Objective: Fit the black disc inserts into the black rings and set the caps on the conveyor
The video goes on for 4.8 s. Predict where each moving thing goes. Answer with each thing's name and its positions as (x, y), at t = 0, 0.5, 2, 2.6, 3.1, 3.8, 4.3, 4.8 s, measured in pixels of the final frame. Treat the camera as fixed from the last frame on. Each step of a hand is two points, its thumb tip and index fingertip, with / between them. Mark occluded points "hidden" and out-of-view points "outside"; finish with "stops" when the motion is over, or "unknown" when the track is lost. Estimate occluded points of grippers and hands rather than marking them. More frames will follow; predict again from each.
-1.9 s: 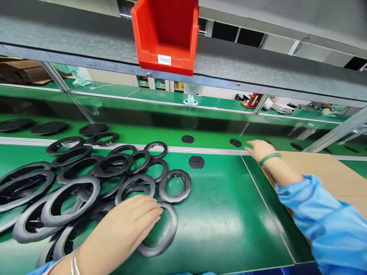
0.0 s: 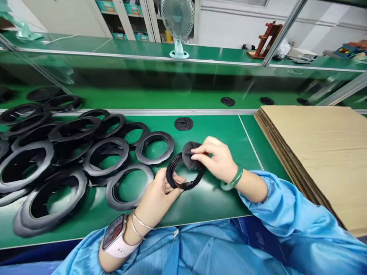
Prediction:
black disc insert: (192, 155) (182, 165) (179, 166) (179, 169) (174, 173) (185, 137) (136, 75) (110, 89)
black plastic ring: (185, 171) (182, 168) (181, 169) (180, 171) (179, 175) (198, 140) (158, 87) (127, 94)
black plastic ring: (155, 147) (155, 147) (155, 147) (155, 147) (155, 147) (157, 147) (164, 174) (159, 175)
left hand: (184, 186)/(177, 175) (186, 186)/(176, 172) (185, 187)/(175, 173) (180, 178)/(173, 165) (177, 176)/(175, 165) (174, 157)/(167, 151) (145, 196)/(149, 184) (161, 199)/(167, 188)
right hand: (194, 153)/(193, 151) (187, 172)/(183, 171) (186, 173)/(178, 165) (184, 160)/(187, 159) (179, 179)/(181, 162) (206, 133)/(200, 132) (160, 87)/(158, 83) (134, 109)/(131, 97)

